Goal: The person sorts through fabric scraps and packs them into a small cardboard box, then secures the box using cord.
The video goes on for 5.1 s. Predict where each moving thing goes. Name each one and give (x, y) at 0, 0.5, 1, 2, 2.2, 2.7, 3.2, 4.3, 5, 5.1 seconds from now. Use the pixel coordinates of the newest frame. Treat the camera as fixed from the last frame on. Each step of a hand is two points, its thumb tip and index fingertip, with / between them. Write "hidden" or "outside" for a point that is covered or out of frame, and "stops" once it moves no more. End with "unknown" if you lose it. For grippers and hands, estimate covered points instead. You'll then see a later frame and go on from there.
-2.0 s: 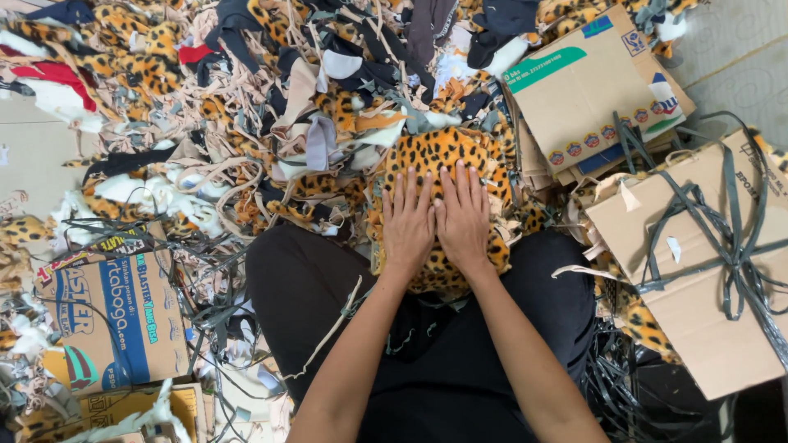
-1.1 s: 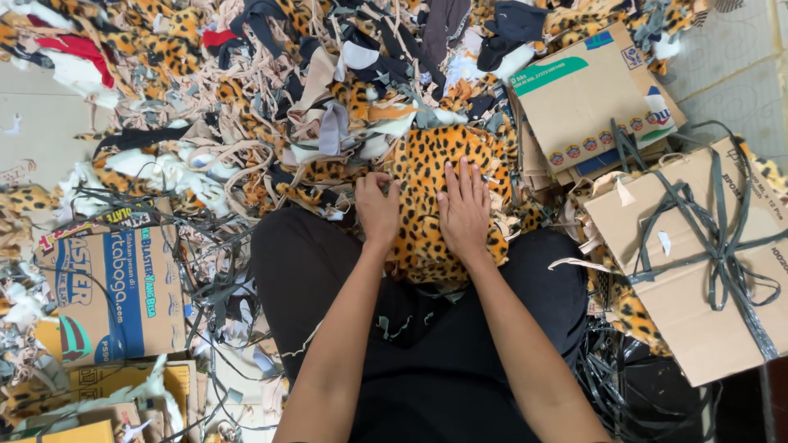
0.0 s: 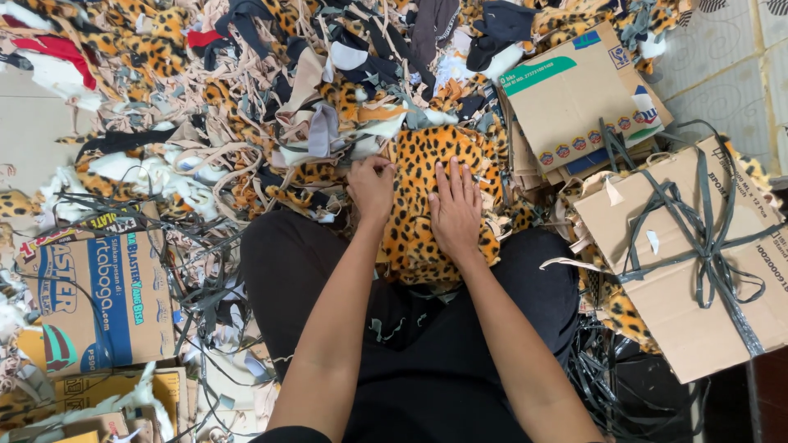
cardboard piece with green stripe and round logos: (581, 98) (581, 98) (581, 98) (589, 98) (587, 100) (443, 164) (439, 197) stops
left hand: (391, 166)/(387, 167) (439, 194)/(436, 164) (433, 198)/(432, 168) (526, 113)/(494, 109) (525, 125)/(511, 112) (397, 188)/(389, 173) (402, 232)/(376, 205) (443, 207)/(445, 174) stops
right hand: (430, 191)/(436, 165) (447, 183)/(446, 161) (435, 191)/(441, 163) (555, 154)/(582, 162) (559, 150)/(574, 155) (483, 205)/(488, 190) (483, 231)/(500, 204) (446, 201)/(457, 172) (465, 246)/(460, 233) (456, 271)/(449, 266)

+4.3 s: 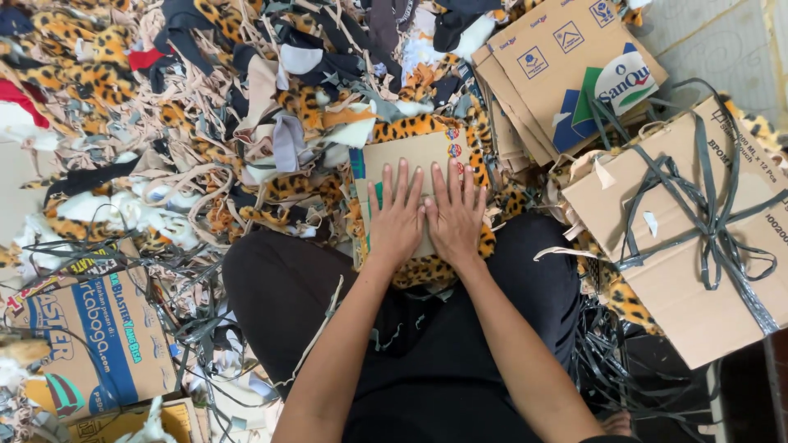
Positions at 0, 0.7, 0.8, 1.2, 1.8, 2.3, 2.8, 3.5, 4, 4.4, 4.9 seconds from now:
black plastic cord: hidden hidden hidden hidden (431, 282) (429, 211) (420, 192) (413, 177) (413, 161) (422, 166) (426, 197)
left hand: (424, 205)/(421, 171) (425, 202)/(421, 166) (426, 203)/(421, 168) (424, 203)/(420, 168) (428, 206)/(421, 169) (435, 184)/(425, 197) (421, 201)/(420, 197) (420, 202)/(417, 192) (419, 199)/(417, 184) (417, 197)/(415, 188) (411, 199)/(412, 199)
right hand: (426, 199)/(434, 167) (452, 243)/(445, 230) (445, 269)/(437, 266) (421, 309)/(420, 298) (439, 285)/(438, 281) (444, 170)/(447, 163) (404, 126)/(404, 124) (384, 127)/(379, 111) (376, 133)/(380, 124) (421, 154)/(422, 165) (437, 200)/(437, 200)

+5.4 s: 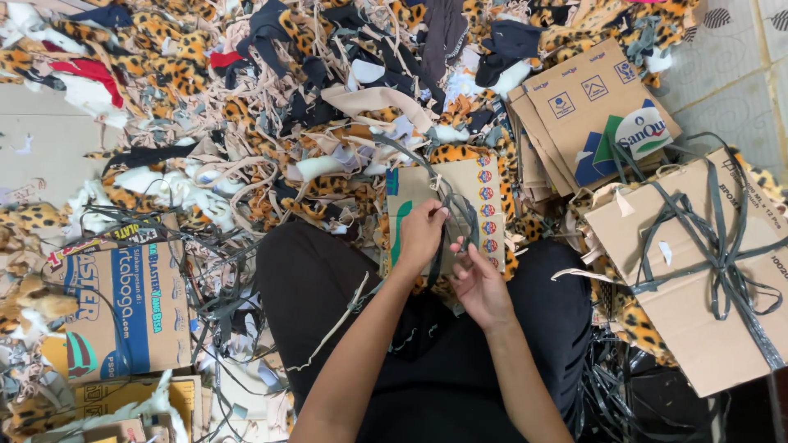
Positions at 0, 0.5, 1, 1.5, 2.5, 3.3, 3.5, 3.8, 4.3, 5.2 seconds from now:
right hand: (471, 245)/(457, 237) (473, 260)/(468, 254) (453, 276)/(447, 267) (439, 320)/(419, 314) (439, 232)/(443, 230) (449, 214)/(472, 208) (473, 213)/(493, 204) (528, 209)/(547, 195) (465, 206)/(454, 218) (488, 214)/(489, 227)

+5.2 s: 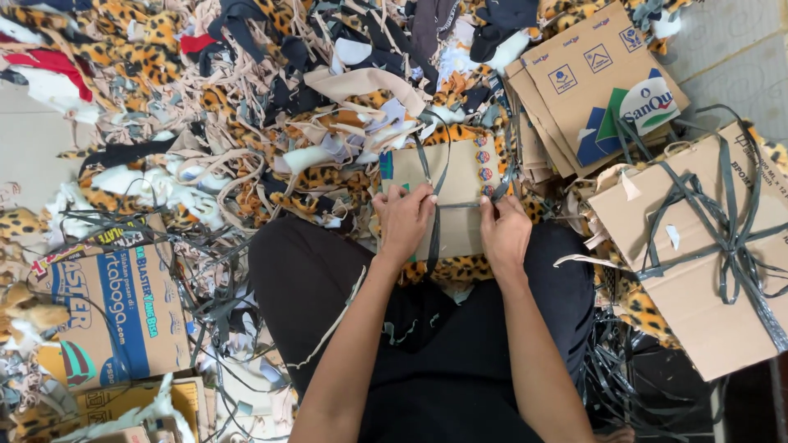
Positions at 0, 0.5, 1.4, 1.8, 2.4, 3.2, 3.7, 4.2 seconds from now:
black plastic cord: hidden hidden hidden hidden hidden hidden (488, 205) (462, 194)
left hand: (433, 194)/(429, 202) (438, 204)/(431, 204) (433, 202)/(423, 200) (430, 205)/(424, 207) (412, 224)/(389, 210) (377, 212)/(367, 218) (380, 214)/(378, 215) (365, 225)/(362, 201)
right hand: (486, 199)/(488, 212) (469, 175)/(465, 187) (436, 201)/(428, 204) (442, 202)/(430, 199) (508, 169)/(507, 139) (498, 206)/(521, 198) (490, 185)/(479, 184) (465, 196)/(459, 191)

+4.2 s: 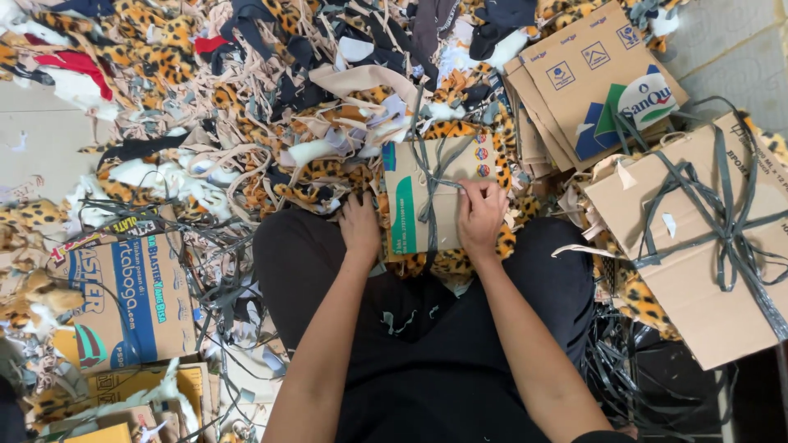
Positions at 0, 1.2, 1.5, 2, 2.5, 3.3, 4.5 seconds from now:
black plastic cord: (461, 186) (318, 184) (419, 147) (431, 144) (425, 150) (404, 156) (449, 215)
left hand: (367, 219)/(365, 196) (288, 168)/(283, 175) (409, 149)/(405, 148) (417, 220)/(407, 194) (403, 182)/(404, 175) (439, 193)/(440, 192) (459, 189)/(465, 192)
right hand: (464, 188)/(458, 183) (464, 188)/(455, 177) (444, 161)/(429, 150) (435, 152)/(432, 184) (441, 145)/(440, 173) (394, 159)/(377, 171) (450, 309)/(444, 308)

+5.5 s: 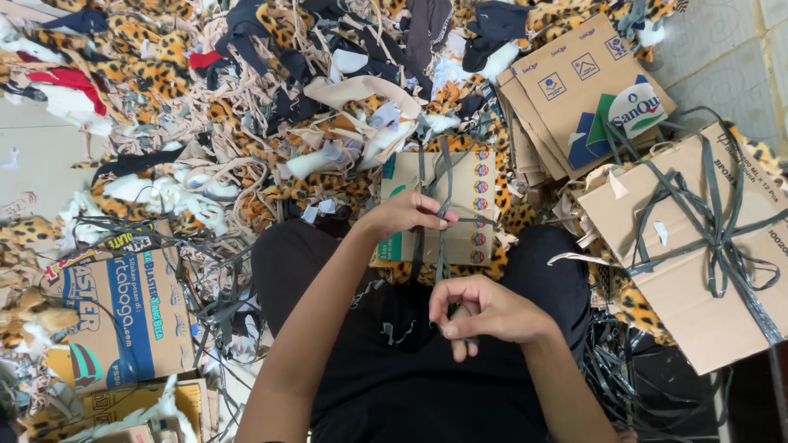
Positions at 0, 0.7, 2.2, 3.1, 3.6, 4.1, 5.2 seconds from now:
black plastic cord: (443, 228) (451, 210) (436, 197) (427, 214) (424, 208) (421, 211) (425, 200)
left hand: (448, 227)/(455, 216) (449, 211)/(454, 200) (402, 219)/(394, 223) (403, 217)/(394, 221) (406, 204)/(398, 210) (392, 220)/(383, 226) (421, 205)/(421, 200)
right hand: (442, 334)/(436, 324) (455, 268)/(442, 262) (562, 112)/(538, 123) (441, 201)/(452, 204) (441, 174)/(441, 175) (448, 174)/(445, 177) (421, 197)/(422, 195)

